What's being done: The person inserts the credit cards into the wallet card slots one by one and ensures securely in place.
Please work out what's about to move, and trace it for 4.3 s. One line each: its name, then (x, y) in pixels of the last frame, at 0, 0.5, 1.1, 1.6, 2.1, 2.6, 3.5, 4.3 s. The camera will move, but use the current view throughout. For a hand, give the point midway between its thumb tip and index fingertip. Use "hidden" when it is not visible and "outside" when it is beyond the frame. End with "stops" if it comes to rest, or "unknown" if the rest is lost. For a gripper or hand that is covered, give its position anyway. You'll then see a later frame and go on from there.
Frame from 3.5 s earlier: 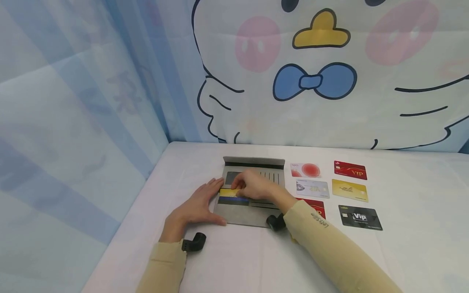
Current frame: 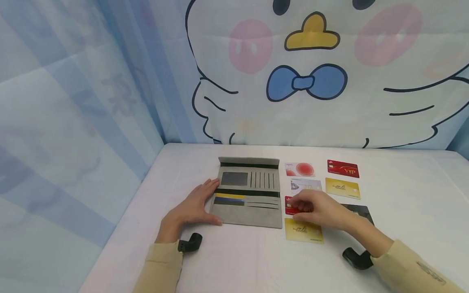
gold card: (303, 230) (303, 231) (302, 233) (304, 233) (306, 229) (290, 209) (265, 194) (262, 199)
right hand: (291, 212) (297, 227) (299, 228) (300, 231) (301, 222) (289, 201) (265, 186) (261, 194)

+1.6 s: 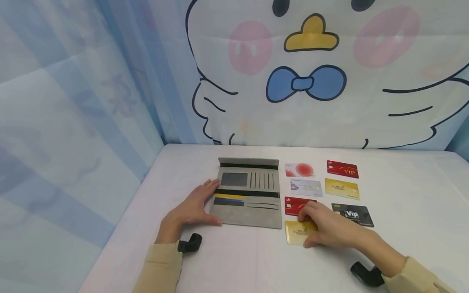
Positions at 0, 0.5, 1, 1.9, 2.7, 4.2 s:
gold card: (303, 233) (305, 229) (289, 209) (264, 194) (262, 200) (259, 203)
right hand: (300, 231) (300, 222) (288, 201) (264, 186) (261, 194) (262, 203)

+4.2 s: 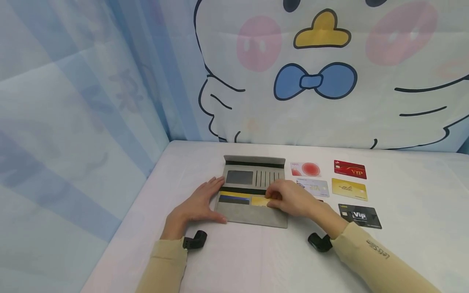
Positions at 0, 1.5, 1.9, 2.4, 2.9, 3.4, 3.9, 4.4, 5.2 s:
red VIP card: (320, 201) (320, 201) (320, 201) (320, 201) (320, 201) (320, 201) (306, 210) (306, 211) (307, 206)
right hand: (267, 202) (266, 205) (266, 205) (271, 200) (287, 199) (299, 203) (304, 207) (303, 205) (303, 193)

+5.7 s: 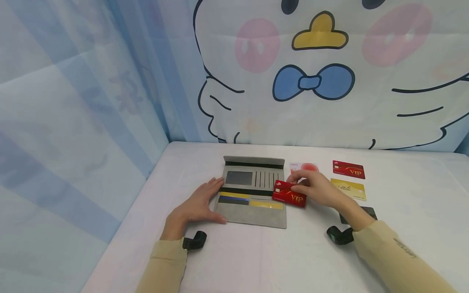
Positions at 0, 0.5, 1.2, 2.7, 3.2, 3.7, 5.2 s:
red VIP card: (289, 194) (277, 190) (267, 190) (267, 193) (268, 195) (266, 197) (263, 199)
right hand: (290, 186) (278, 182) (267, 183) (267, 189) (267, 190) (266, 194) (271, 200)

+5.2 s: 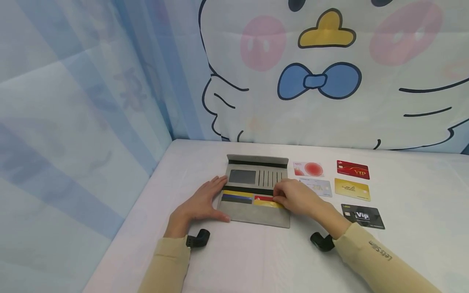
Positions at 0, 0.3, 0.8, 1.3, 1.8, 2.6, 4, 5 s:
right hand: (274, 199) (274, 200) (274, 200) (277, 198) (286, 195) (299, 199) (347, 206) (355, 211)

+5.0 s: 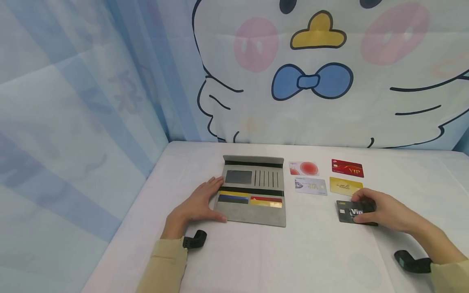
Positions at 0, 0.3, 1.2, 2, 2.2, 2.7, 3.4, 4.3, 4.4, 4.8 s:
black VIP card: (357, 212) (350, 212) (311, 197) (283, 186) (278, 187) (267, 186) stops
right hand: (349, 209) (344, 205) (310, 189) (283, 180) (278, 180) (268, 180) (267, 183) stops

